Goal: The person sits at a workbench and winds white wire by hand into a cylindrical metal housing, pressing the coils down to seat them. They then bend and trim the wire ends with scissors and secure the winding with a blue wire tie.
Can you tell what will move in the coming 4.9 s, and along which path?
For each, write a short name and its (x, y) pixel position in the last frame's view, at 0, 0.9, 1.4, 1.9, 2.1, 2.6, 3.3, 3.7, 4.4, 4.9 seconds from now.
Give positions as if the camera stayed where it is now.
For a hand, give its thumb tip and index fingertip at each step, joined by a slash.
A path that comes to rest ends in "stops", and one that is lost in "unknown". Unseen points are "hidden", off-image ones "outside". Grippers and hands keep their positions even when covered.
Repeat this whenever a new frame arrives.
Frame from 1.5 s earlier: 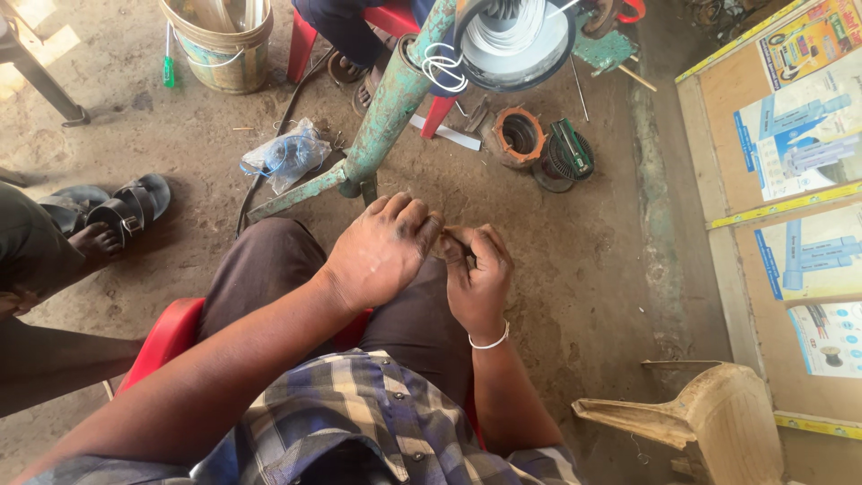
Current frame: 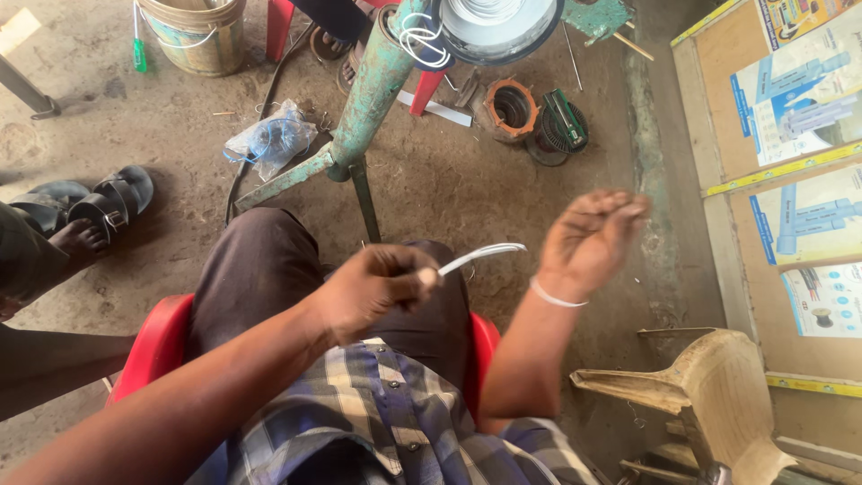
short folded white wire: (478, 252) (463, 252) (443, 251) (444, 250) (437, 245) (427, 217) (420, 234) (414, 244) (422, 216) (459, 180)
left hand: (436, 270)/(439, 277) (426, 209)/(432, 226) (420, 194)/(417, 222) (418, 185)/(420, 209) (418, 176)/(413, 206) (407, 155)/(403, 187) (411, 173)/(409, 202) (395, 165)/(386, 186) (424, 179)/(411, 192) (448, 113)/(420, 134)
right hand: (618, 207)/(612, 199) (445, 238)/(449, 229) (418, 231)/(442, 230) (419, 226)/(431, 225) (422, 234)/(433, 234) (467, 266)/(472, 266) (433, 253)/(426, 250) (422, 315)/(418, 313) (417, 244)/(425, 233) (480, 209)/(474, 199)

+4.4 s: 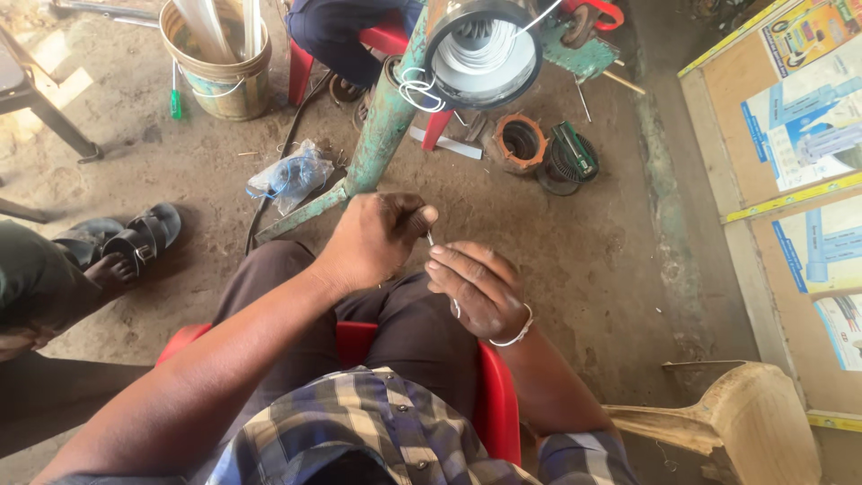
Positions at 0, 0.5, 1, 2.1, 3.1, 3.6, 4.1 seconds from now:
short folded white wire: (434, 248) (469, 215) (478, 212) hidden (488, 132) stops
left hand: (436, 213)/(424, 225) (456, 152)/(431, 172) (455, 145)/(440, 171) (455, 120)/(444, 30) (321, 257)/(300, 227) (319, 272)/(300, 243) (322, 260)/(303, 236)
right hand: (429, 275)/(436, 264) (489, 240)/(482, 231) (483, 222)/(489, 225) (489, 123)/(496, 106) (425, 280)/(434, 250) (386, 316)/(380, 297) (439, 293)/(439, 269)

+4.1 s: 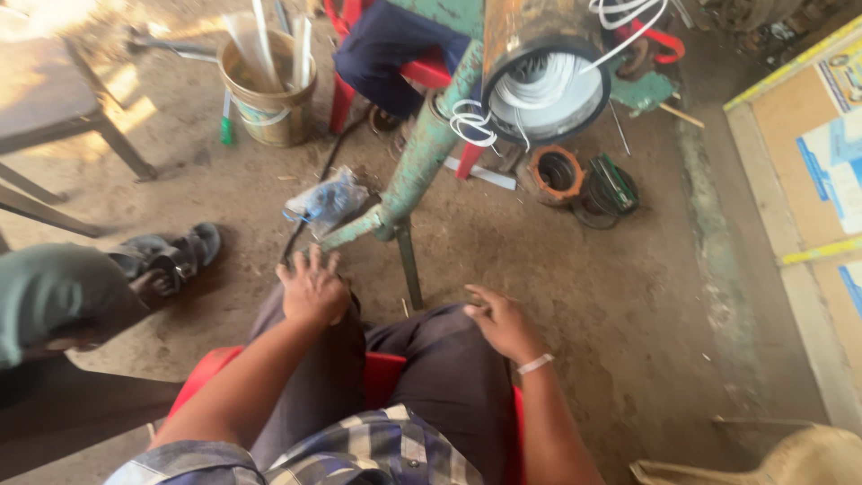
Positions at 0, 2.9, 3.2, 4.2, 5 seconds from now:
blue plastic tie strip: hidden hidden hidden (478, 287) (323, 210)
right hand: (464, 315)/(465, 290) (450, 333)/(447, 309) (451, 333)/(446, 308) (514, 276)/(504, 268) (572, 110)/(574, 87)

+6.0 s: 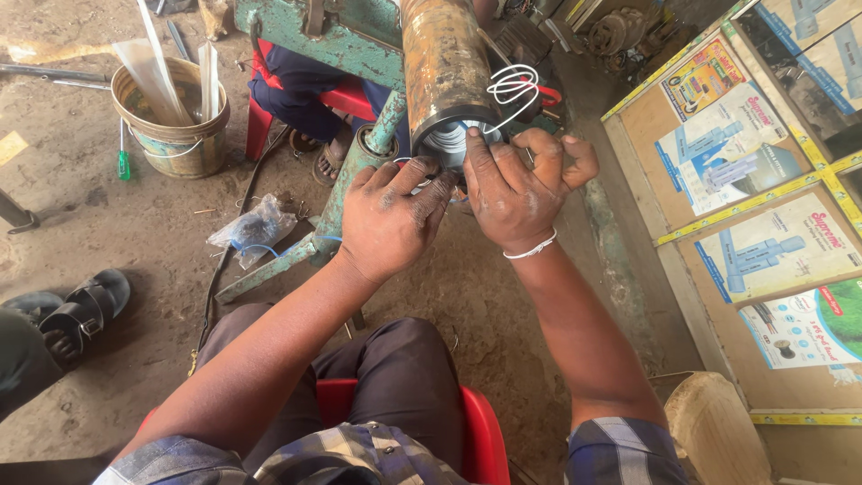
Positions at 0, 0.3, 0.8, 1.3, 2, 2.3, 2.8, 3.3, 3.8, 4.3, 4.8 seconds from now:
short folded white wire: hidden hidden hidden (446, 207) (463, 180) (472, 168) hidden hidden hidden hidden hidden
blue plastic tie strip: (327, 238) (328, 242) (326, 247) (332, 243) (313, 235) (321, 236) (493, 175) (484, 233) (453, 162) (325, 224) (324, 220)
left hand: (439, 202)/(449, 181) (445, 202)/(454, 182) (440, 207)/(454, 187) (436, 270)/(454, 241) (433, 194)/(443, 168) (435, 191)/(462, 154) (428, 210)/(451, 179) (434, 210)/(450, 176) (431, 212)/(449, 176) (438, 210)/(450, 182) (435, 211)/(451, 183)
right hand: (476, 152)/(473, 132) (475, 152)/(474, 134) (479, 156)/(468, 140) (463, 184)/(450, 154) (472, 167)/(474, 161) (483, 170)/(484, 168) (535, 187)/(553, 178) (488, 183)/(479, 166) (494, 167)/(495, 162) (476, 136)/(467, 126) (474, 142)/(462, 127)

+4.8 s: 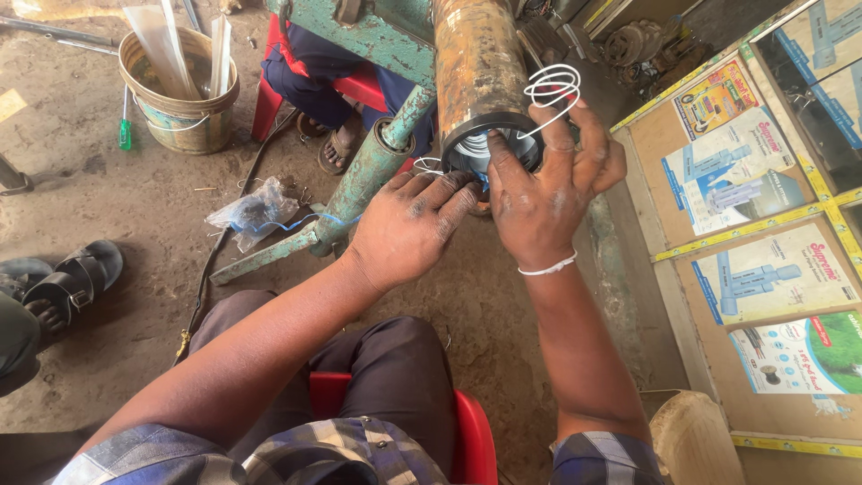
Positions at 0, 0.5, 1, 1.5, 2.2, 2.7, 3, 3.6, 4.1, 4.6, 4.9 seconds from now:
short folded white wire: hidden hidden (419, 292) (369, 356) (331, 405) stops
blue plastic tie strip: (337, 220) (334, 219) (396, 210) (407, 213) (440, 257) (449, 293) (456, 271) (446, 272) (439, 273) (453, 282) (457, 276)
left hand: (450, 220)/(470, 192) (452, 228)/(469, 198) (416, 333)/(437, 304) (341, 386)/(348, 383) (439, 225)/(455, 190) (452, 223)/(465, 200) (453, 242)/(469, 214) (473, 187)/(467, 181) (460, 161)/(463, 156) (458, 198)/(462, 172) (472, 185)/(465, 166)
right hand: (499, 153)/(488, 136) (494, 147)/(493, 130) (477, 199)/(510, 177) (489, 195)/(486, 192) (490, 219)/(484, 212) (497, 221)/(475, 237) (505, 219)/(481, 221) (459, 199)/(457, 197) (461, 205)/(454, 202) (478, 203)/(474, 201) (475, 191)/(475, 189)

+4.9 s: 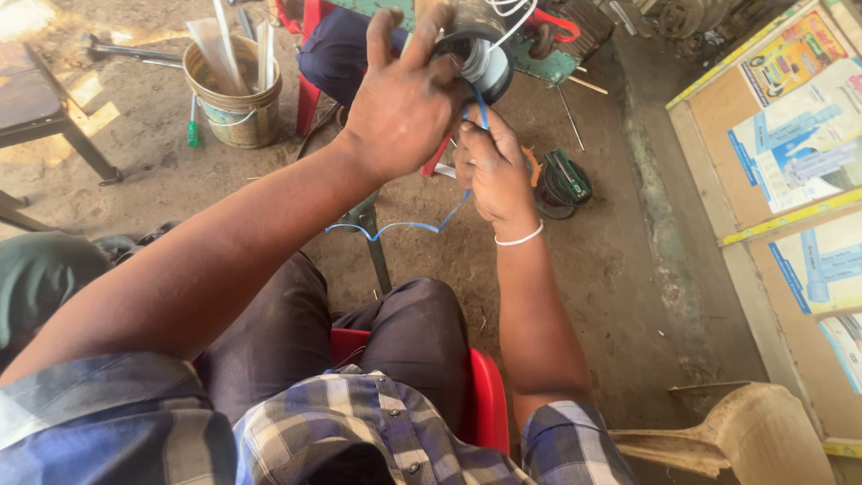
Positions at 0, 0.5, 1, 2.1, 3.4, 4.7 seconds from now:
blue plastic tie strip: (451, 213) (415, 229) (447, 185) (444, 154) (421, 166) (417, 164)
left hand: (452, 110)/(446, 93) (452, 84)/(442, 77) (456, 77)/(454, 61) (436, 118)/(445, 94) (443, 108)/(440, 101) (440, 107)/(434, 102)
right hand: (465, 125)/(464, 123) (477, 127)/(455, 140) (559, 131)/(520, 158) (452, 109)/(445, 106) (455, 109)/(458, 112) (453, 107)/(450, 102)

